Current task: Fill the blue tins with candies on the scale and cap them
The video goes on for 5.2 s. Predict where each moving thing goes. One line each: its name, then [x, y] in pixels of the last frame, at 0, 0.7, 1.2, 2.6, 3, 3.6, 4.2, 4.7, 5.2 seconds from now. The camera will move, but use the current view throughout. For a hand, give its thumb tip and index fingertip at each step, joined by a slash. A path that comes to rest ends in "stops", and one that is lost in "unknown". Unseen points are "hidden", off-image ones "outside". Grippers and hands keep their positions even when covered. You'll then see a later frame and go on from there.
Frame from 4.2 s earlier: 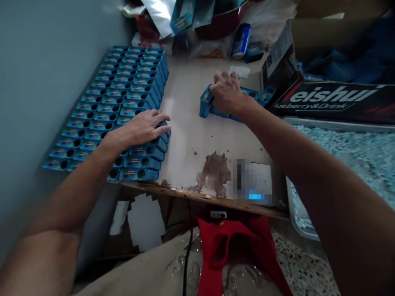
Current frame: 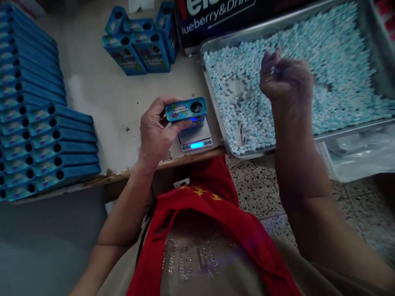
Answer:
blue candy tin: [186, 113] [194, 121] [194, 121] [194, 121] [194, 121] [194, 121] [61, 74] [48, 110] [47, 100]
blue candy tin: [151, 52] [151, 52] [151, 52] [151, 52] [151, 52] [151, 52] [151, 52] [152, 69] [186, 121]
handful of pale blue candies: [273, 71] [277, 95] [252, 106] [214, 103] [275, 101] hidden hidden hidden hidden
left hand: [196, 123]/[181, 106] [193, 134]/[168, 100] [153, 133]/[135, 116] [186, 132]/[165, 111] [171, 135]/[154, 117] [179, 132]/[162, 114] [76, 79]/[62, 54] [60, 110]/[68, 98] [72, 117]/[71, 98]
right hand: [263, 63]/[274, 53] [274, 95]/[280, 82] [240, 103]/[244, 94] [201, 120]/[197, 116] [261, 92]/[275, 88] [225, 86]/[236, 100] [170, 66]/[163, 56] [159, 67]/[158, 67] [199, 123]/[194, 127]

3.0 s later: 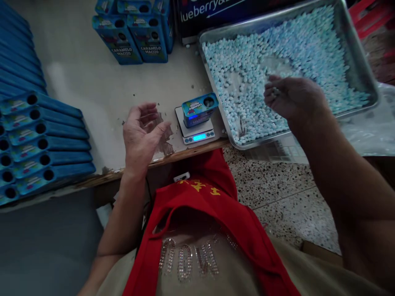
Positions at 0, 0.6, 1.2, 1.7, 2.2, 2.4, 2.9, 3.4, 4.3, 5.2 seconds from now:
blue candy tin: [199, 109] [199, 109] [45, 52] [24, 98] [28, 86] stops
blue candy tin: [149, 39] [149, 39] [149, 39] [149, 57] [190, 110] [195, 105] [195, 105] [195, 105] [195, 108] [249, 72]
handful of pale blue candies: hidden hidden hidden hidden hidden hidden hidden [261, 69] [253, 85] [292, 40]
left hand: [175, 125]/[154, 107] [183, 122]/[164, 103] [64, 61]/[44, 29] [40, 99]/[49, 86] [59, 106]/[55, 84] [91, 105]/[86, 83] [128, 123]/[129, 98] [151, 121]/[148, 110] [197, 120]/[190, 97] [250, 82]/[256, 64]
right hand: [259, 82]/[273, 78] [229, 73]/[238, 89] [169, 53]/[162, 42] [157, 55]/[156, 55] [204, 111]/[198, 116] [240, 94]/[235, 83] [239, 119]/[233, 100] [254, 58]/[255, 68] [248, 56]/[249, 76] outside/[275, 23]

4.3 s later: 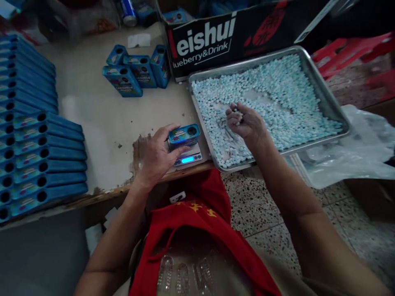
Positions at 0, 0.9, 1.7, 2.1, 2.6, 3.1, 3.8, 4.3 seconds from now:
blue candy tin: [184, 137] [229, 109] [183, 139] [187, 141] stops
handful of pale blue candies: [237, 117] [259, 88] [242, 130] [240, 127] [221, 122] [200, 122] [217, 126] hidden
left hand: [187, 146]/[180, 127] [231, 117]/[234, 104] [189, 152]/[177, 128] [157, 142]/[146, 127] [159, 157]/[150, 142] [150, 157]/[141, 142] [156, 158]/[148, 142] [160, 160]/[153, 144]
right hand: [229, 95]/[233, 109] [248, 56]/[245, 76] [232, 119]/[239, 118] [224, 120]/[231, 121] [207, 120]/[214, 120] [183, 135]/[188, 131] [207, 125]/[201, 118] [178, 134]/[187, 137]

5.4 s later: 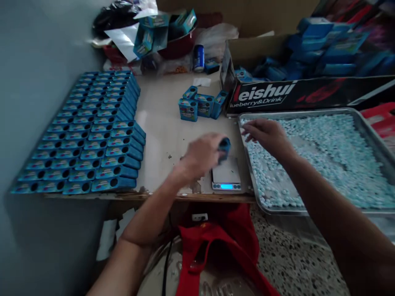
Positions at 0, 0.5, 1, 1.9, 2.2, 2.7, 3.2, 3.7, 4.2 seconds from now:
blue candy tin: [222, 148] [138, 120] [136, 115] stops
blue candy tin: [188, 109] [193, 118] [229, 163] [232, 161] [232, 161] [257, 149] [282, 147] [235, 155] [233, 162]
handful of pale blue candies: hidden hidden hidden hidden [301, 164] [307, 155] [326, 135] [298, 165] hidden
left hand: [218, 150]/[224, 138] [142, 117]/[135, 113] [153, 129]/[144, 111] [190, 171]/[188, 159] [212, 172]/[208, 152] [260, 158]/[263, 144] [281, 154]/[287, 145] [237, 162]/[236, 148] [214, 167]/[199, 142]
right hand: [240, 127]/[239, 132] [197, 118]/[196, 120] [246, 166]/[240, 160] [260, 175]/[262, 174] [294, 152]/[294, 162] [320, 125]/[295, 141] [365, 107]/[330, 128] [288, 149]/[292, 157] [281, 161]/[286, 159]

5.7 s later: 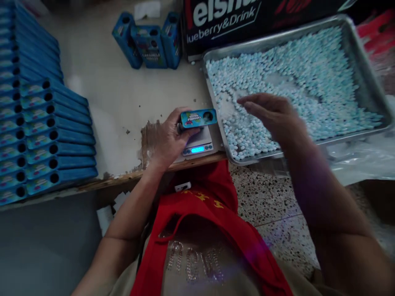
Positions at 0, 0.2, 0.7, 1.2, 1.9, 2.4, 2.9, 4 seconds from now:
blue candy tin: [198, 119] [236, 99] [213, 90] [199, 105] [103, 90] [45, 81] [42, 76] [42, 76]
blue candy tin: [151, 47] [151, 47] [151, 47] [151, 47] [148, 60] [172, 94] [197, 129] [197, 129]
left hand: [201, 126]/[194, 112] [222, 103]/[230, 93] [213, 105]/[210, 85] [204, 117]/[194, 105] unknown
right hand: [237, 107]/[242, 105] [246, 83]/[239, 98] [253, 105]/[259, 95] [228, 92]/[220, 92] [150, 56]/[154, 60] [179, 86]/[180, 90] [242, 100]/[237, 96] [265, 96]/[266, 105]

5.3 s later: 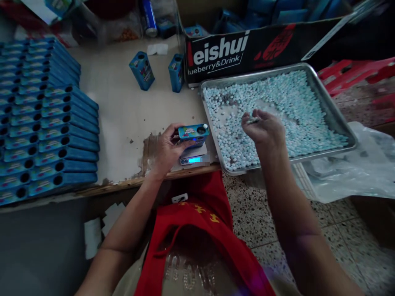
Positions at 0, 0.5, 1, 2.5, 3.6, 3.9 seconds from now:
handful of pale blue candies: hidden [248, 129] [245, 132] [206, 126] hidden hidden
left hand: [195, 140]/[186, 130] [174, 141]/[164, 122] [182, 136]/[174, 120] [176, 146]/[171, 131] [161, 157]/[157, 144] [161, 155]/[159, 143]

